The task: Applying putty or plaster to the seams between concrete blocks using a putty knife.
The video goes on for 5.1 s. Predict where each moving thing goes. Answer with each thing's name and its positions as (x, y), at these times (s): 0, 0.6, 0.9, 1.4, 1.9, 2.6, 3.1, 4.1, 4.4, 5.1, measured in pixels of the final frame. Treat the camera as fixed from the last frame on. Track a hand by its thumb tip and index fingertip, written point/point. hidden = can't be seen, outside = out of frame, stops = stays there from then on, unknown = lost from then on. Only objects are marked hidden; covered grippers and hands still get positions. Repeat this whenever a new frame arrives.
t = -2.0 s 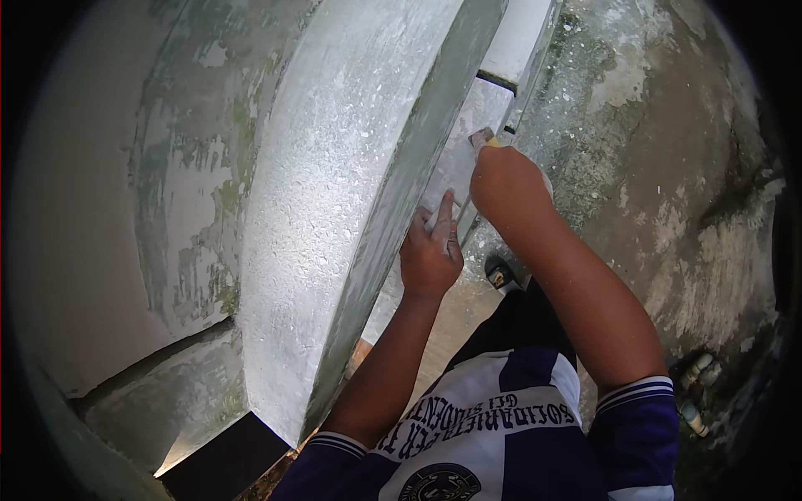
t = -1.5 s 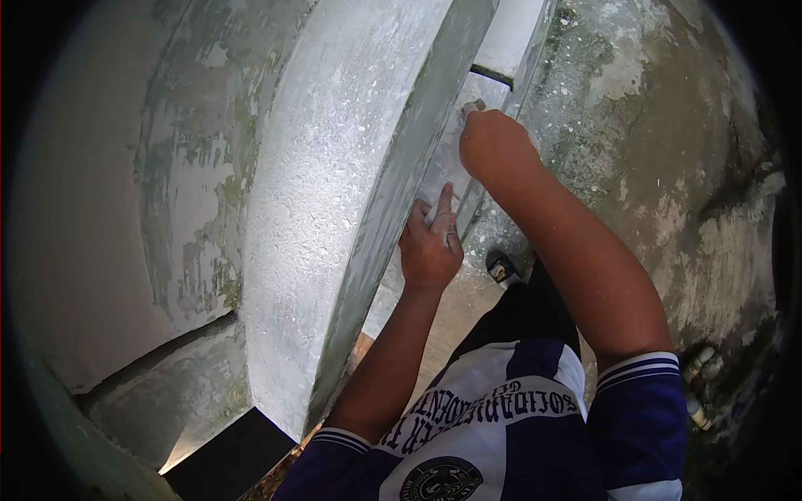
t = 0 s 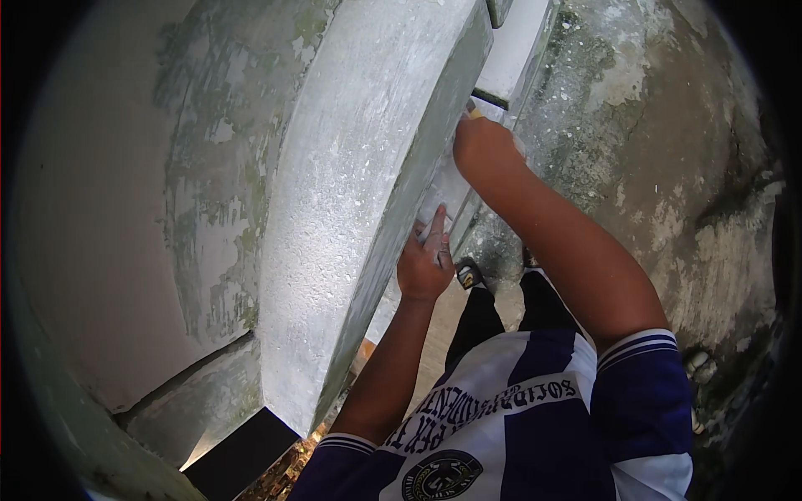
putty knife with yellow-stained blade: (474, 114) (483, 151) (472, 126) (479, 136) (474, 101) (474, 132) (471, 108) (475, 109) (471, 117) (495, 155)
right hand: (462, 143)/(463, 141) (477, 175)/(477, 169) (467, 151)/(464, 135) (474, 153)/(473, 142) (469, 127)/(466, 110) (470, 153)/(469, 146) (488, 127)/(481, 118) (491, 121)/(491, 116) (480, 114)/(482, 110) (500, 171)/(485, 154)

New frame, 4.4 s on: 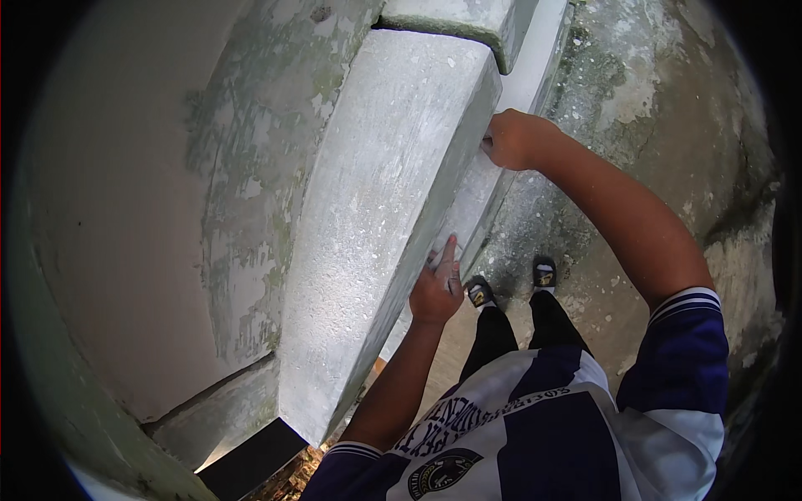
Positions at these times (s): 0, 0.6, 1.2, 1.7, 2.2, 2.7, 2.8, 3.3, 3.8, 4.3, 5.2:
putty knife with yellow-stained blade: (486, 143) (508, 183) (478, 176) (489, 132) (472, 158) (470, 191) (459, 204) (463, 244) (455, 226) (452, 220) (461, 187)
small folded grey sandpaper: (436, 259) (434, 258) (433, 258) (439, 255) (436, 256) (433, 257) (432, 257) (416, 264) (424, 270) (426, 262) (435, 231)
left hand: (457, 264)/(453, 238) (452, 266)/(447, 239) (451, 264)/(449, 238) (458, 264)/(455, 237) (453, 264)/(452, 239) (452, 264)/(449, 240) (451, 264)/(445, 239) (431, 256)/(438, 256) (436, 270)/(441, 272) (440, 261)/(441, 258) (446, 229)/(450, 241)
right hand: (495, 141)/(497, 136) (512, 200)/(498, 181) (466, 206)/(474, 181) (477, 156)/(482, 133) (463, 187)/(464, 176) (465, 218)/(468, 189) (461, 225)/(468, 192) (458, 241)/(454, 238) (445, 225)/(447, 233) (454, 222)/(459, 235) (458, 192)/(460, 206)

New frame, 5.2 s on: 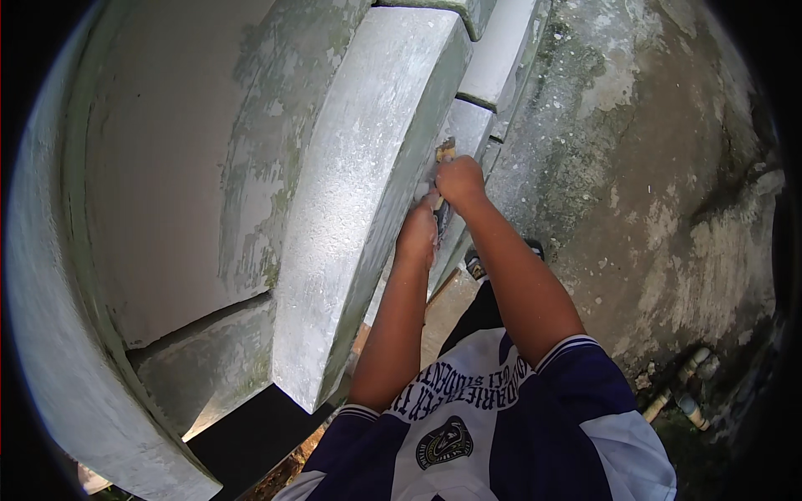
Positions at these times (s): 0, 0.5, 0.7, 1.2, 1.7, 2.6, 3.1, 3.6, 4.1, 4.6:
putty knife with yellow-stained blade: (446, 157) (441, 153) (444, 173) (448, 147) (442, 170) (424, 207) (422, 205) (429, 175) (441, 136) (445, 139)
left hand: (433, 190)/(437, 202) (428, 189)/(433, 201) (428, 204)/(429, 203) (438, 180)/(444, 193) (432, 205)/(437, 212) (409, 238)/(409, 241) (400, 236)/(408, 248) (410, 214)/(418, 223) (422, 171)/(430, 178) (426, 173)/(433, 185)
right hand: (443, 163)/(446, 177) (433, 166)/(438, 177) (443, 181)/(443, 187) (442, 152)/(449, 165) (441, 172)/(443, 187) (419, 214)/(424, 223) (419, 207)/(423, 221) (426, 187)/(429, 194) (427, 157)/(434, 161) (434, 162)/(439, 164)

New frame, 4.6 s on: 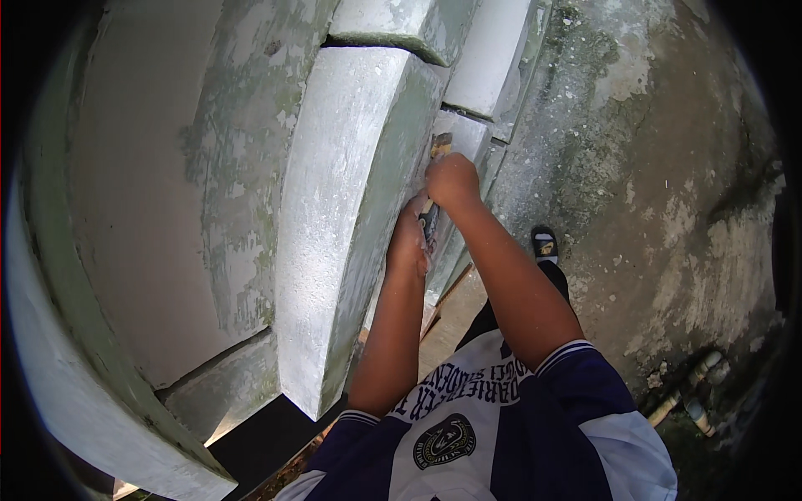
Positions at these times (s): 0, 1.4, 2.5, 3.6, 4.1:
putty knife with yellow-stained blade: (440, 152) (439, 150) (435, 146) (465, 176) (447, 220)
small folded grey sandpaper: hidden hidden hidden (446, 219) (438, 259)
left hand: (419, 193)/(427, 204) (421, 186)/(427, 203) (422, 183)/(427, 191) (459, 218)/(464, 220) (448, 255)/(457, 257)
right hand: (430, 175)/(437, 176) (434, 162)/(442, 170) (432, 166)/(435, 165) (462, 168)/(469, 180) (443, 213)/(449, 226)

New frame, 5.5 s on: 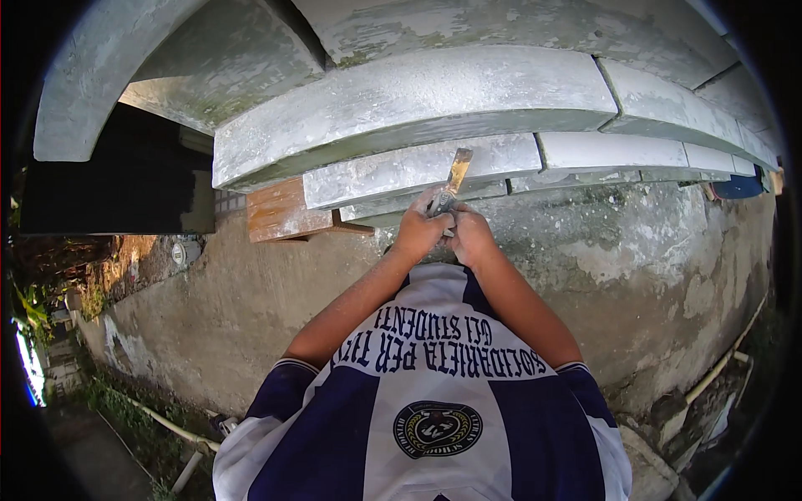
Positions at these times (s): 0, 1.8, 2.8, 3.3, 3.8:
putty knife with yellow-stained blade: (451, 185) (349, 217) (347, 219) (345, 224) (348, 216)
small folded grey sandpaper: (449, 225) (521, 163) (486, 155) (508, 157) (546, 153)
left hand: (448, 222)/(446, 195) (401, 217)/(380, 211) (403, 210)/(371, 212) (385, 222)/(360, 223) (387, 197)/(367, 206)
right hand: (446, 215)/(439, 207) (519, 167)/(530, 153) (485, 157)/(489, 151) (499, 156)/(503, 147) (538, 153)/(544, 143)

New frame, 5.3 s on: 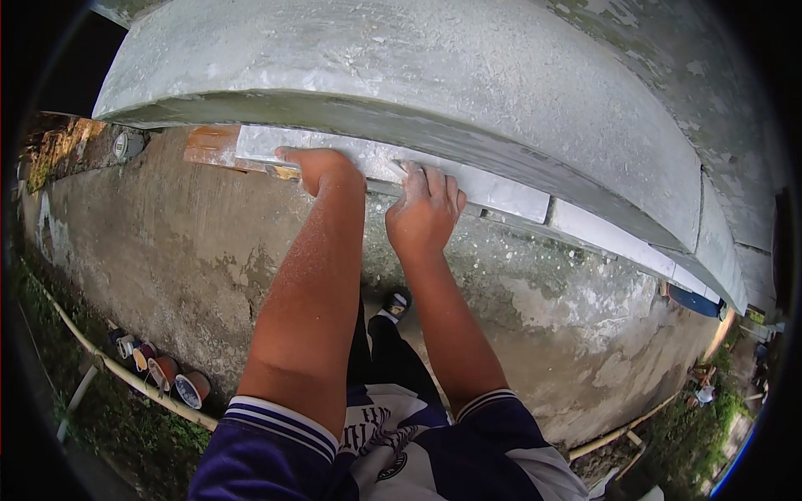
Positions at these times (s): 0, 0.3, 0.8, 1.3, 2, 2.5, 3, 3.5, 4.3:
small folded grey sandpaper: (403, 169) (546, 201) (547, 202) (499, 188) (534, 197) (524, 195) (499, 191) (472, 188) (448, 173)
left hand: (298, 148)/(318, 163) (274, 156)/(319, 167) (341, 205)/(302, 180) (352, 181)/(301, 164) (328, 168)/(295, 164) (350, 181)/(306, 168) (344, 178)/(312, 175) (348, 184)/(312, 173) (328, 183)/(304, 158)
right hand: (419, 189)/(420, 167) (538, 208)/(545, 197) (530, 200)/(534, 192) (493, 188)/(497, 181) (510, 189)/(521, 177) (512, 192)/(516, 182) (495, 197)/(500, 188) (472, 208)/(480, 190) (468, 185)/(470, 174)

